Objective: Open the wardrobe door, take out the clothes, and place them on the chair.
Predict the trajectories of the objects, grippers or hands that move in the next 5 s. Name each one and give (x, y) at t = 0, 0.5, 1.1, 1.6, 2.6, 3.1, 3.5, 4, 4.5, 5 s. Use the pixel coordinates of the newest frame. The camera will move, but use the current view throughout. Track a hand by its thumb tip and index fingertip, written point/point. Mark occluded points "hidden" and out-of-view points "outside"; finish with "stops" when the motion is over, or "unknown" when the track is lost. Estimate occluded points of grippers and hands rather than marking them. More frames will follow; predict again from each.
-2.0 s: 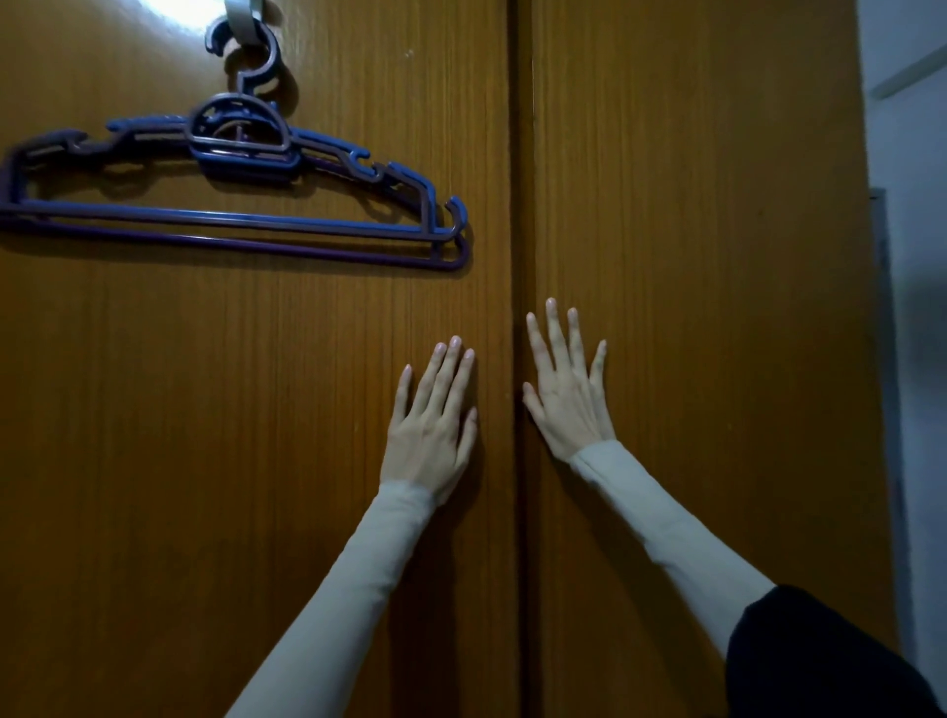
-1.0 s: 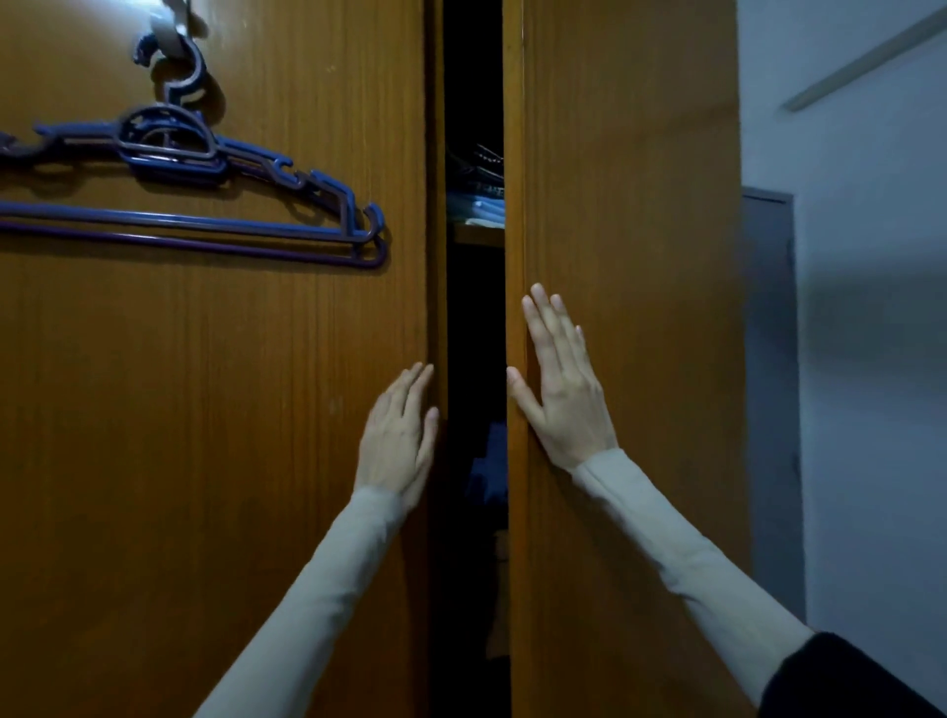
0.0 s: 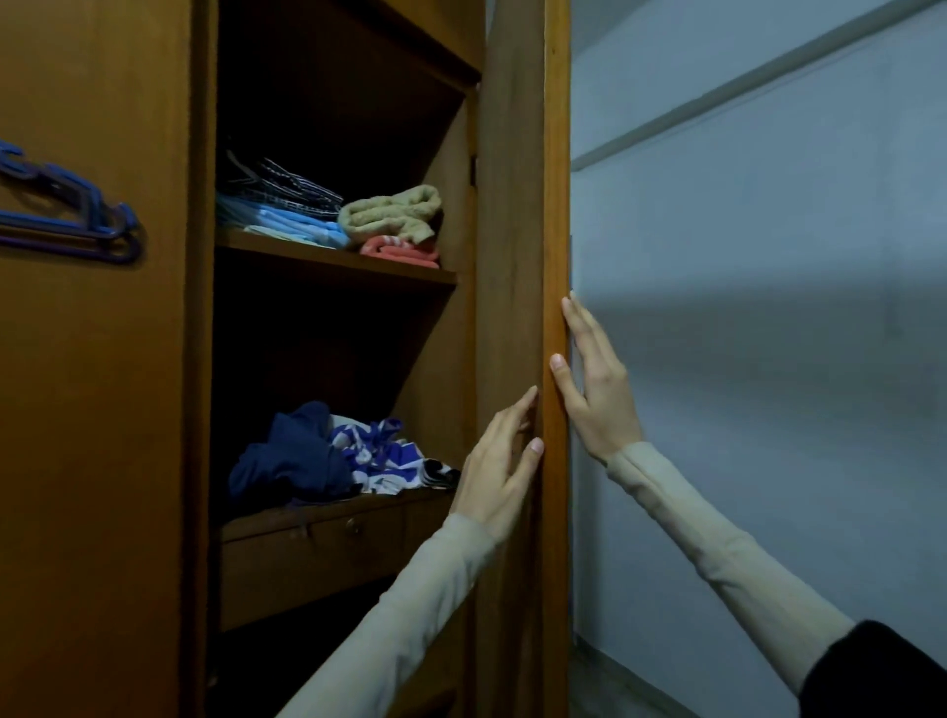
wooden wardrobe door: (525, 355) (504, 395) stops
dark blue denim garment: (289, 459) (289, 459) (289, 459) (289, 459) (282, 461) (286, 463) (284, 468) (287, 477) (286, 482) (302, 449)
blue and white striped shirt: (377, 453) (377, 453) (377, 453) (377, 453) (370, 461) (386, 477) (387, 484) (399, 491) (402, 491) (411, 452)
left hand: (541, 435)/(535, 386) (533, 457)/(532, 423) (345, 463)/(352, 440) (321, 436)/(324, 416) (323, 460)/(308, 473) (328, 454)/(315, 435) (333, 460)/(314, 449) (338, 473)/(316, 480) (329, 463)/(316, 469) (329, 414)/(322, 419)
right hand: (554, 348)/(565, 296) (593, 401)/(571, 367) (394, 446)/(381, 419) (360, 447)/(358, 425) (354, 461)/(360, 447) (344, 454)/(341, 428) (339, 471)/(341, 448) (353, 471)/(354, 458) (359, 464)/(361, 467) (383, 414)/(385, 417)

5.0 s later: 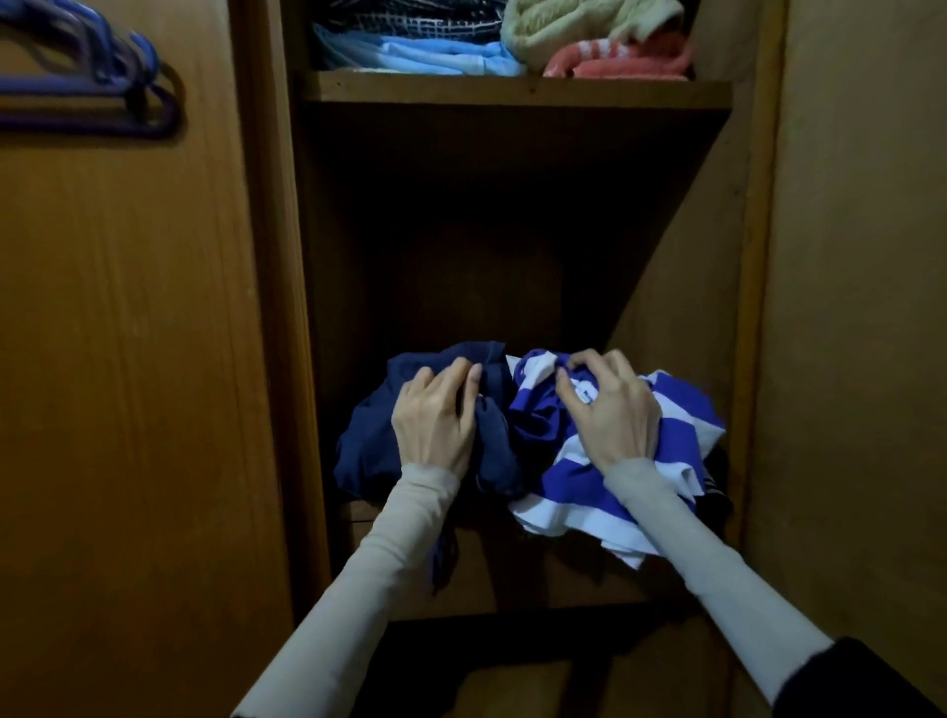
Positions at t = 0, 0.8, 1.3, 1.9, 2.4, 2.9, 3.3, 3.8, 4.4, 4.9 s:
dark blue denim garment: (422, 422) (421, 452) (434, 561) hidden hidden hidden hidden hidden hidden hidden
blue and white striped shirt: (614, 444) (639, 504) outside hidden hidden hidden hidden hidden hidden hidden
left hand: (468, 367)/(463, 373) (493, 395)/(488, 405) (584, 507)/(574, 501) unknown
right hand: (563, 369)/(571, 373) (572, 399)/(588, 404) (687, 526)/(712, 542) unknown

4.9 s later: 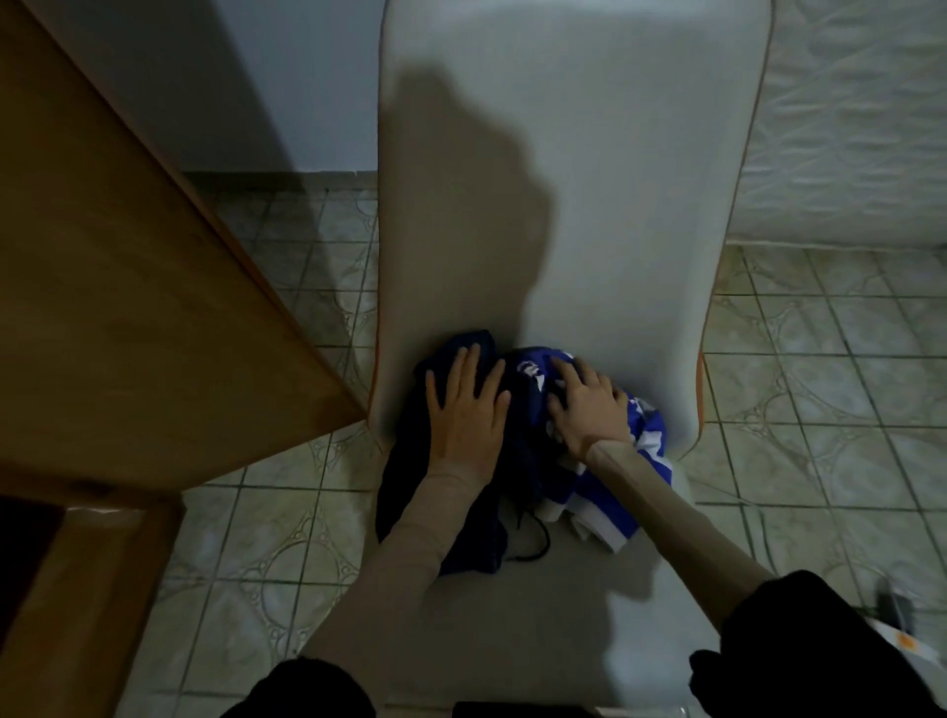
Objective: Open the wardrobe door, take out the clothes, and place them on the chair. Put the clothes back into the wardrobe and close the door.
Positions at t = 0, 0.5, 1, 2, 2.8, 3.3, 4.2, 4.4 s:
left hand: (508, 387)/(497, 354) (468, 423)/(461, 381) (205, 243)/(213, 176) unknown
right hand: (549, 390)/(557, 350) (525, 436)/(511, 393) (332, 212)/(302, 150) unknown

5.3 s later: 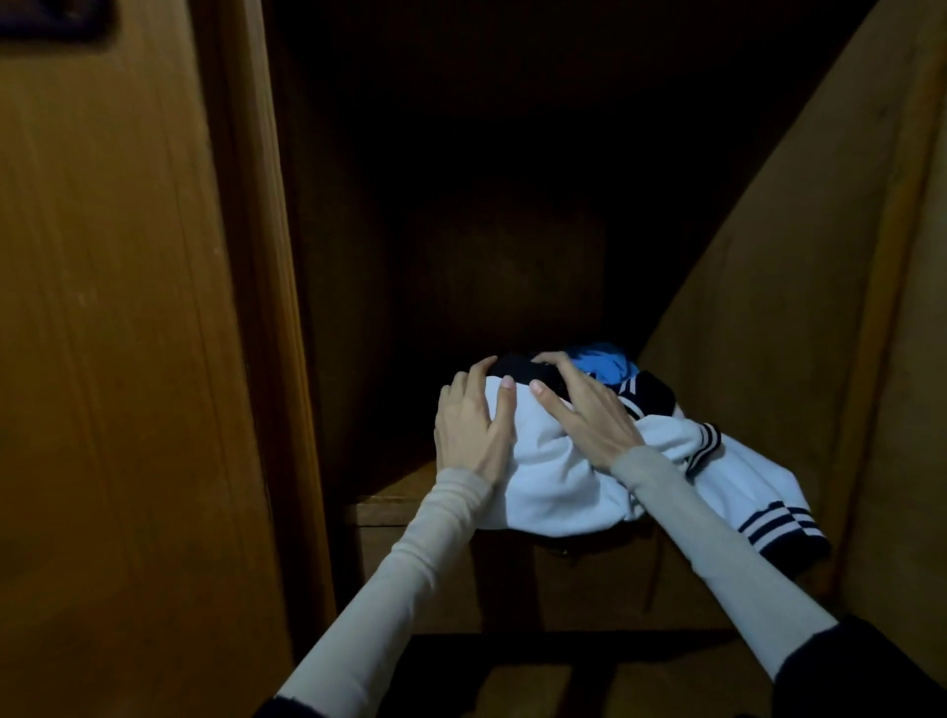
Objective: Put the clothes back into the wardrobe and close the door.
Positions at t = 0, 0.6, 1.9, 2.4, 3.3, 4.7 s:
white and black jacket with striped cuffs: (559, 452) (549, 473) hidden hidden hidden hidden
left hand: (510, 380)/(496, 358) (505, 382)/(496, 378) unknown
right hand: (532, 380)/(530, 360) (539, 382)/(547, 374) unknown

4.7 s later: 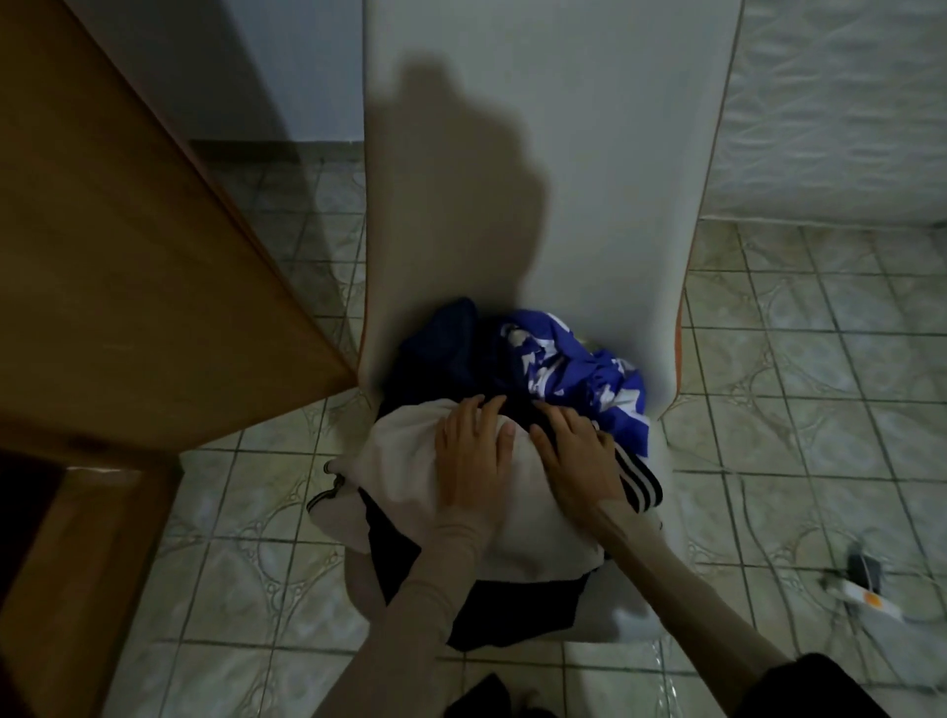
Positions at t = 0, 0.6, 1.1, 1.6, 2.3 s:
white and black jacket with striped cuffs: (488, 511) (475, 534) (475, 534) hidden hidden
left hand: (515, 413)/(498, 393) (469, 378)/(454, 337) outside unknown
right hand: (536, 422)/(537, 397) (510, 366)/(515, 332) outside unknown

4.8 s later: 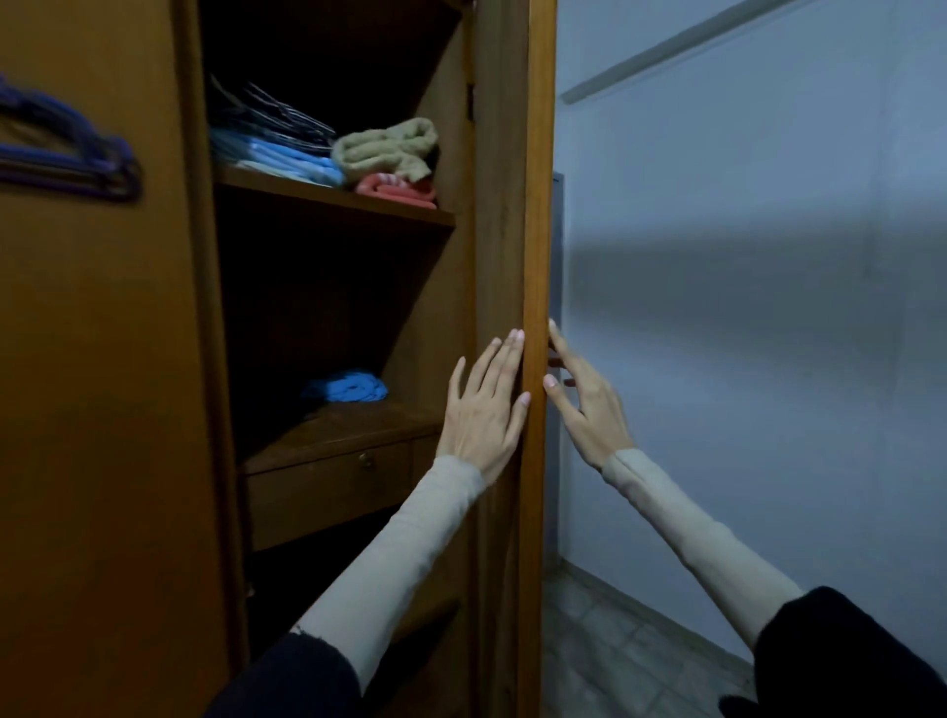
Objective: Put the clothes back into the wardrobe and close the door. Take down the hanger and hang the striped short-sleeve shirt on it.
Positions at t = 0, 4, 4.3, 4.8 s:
wooden wardrobe door: (512, 340) (106, 88) stops
bunch of blue and purple plastic hangers: (59, 145) (59, 145) outside outside
left hand: (525, 391)/(513, 333) outside outside outside
right hand: (542, 374)/(548, 320) outside outside outside

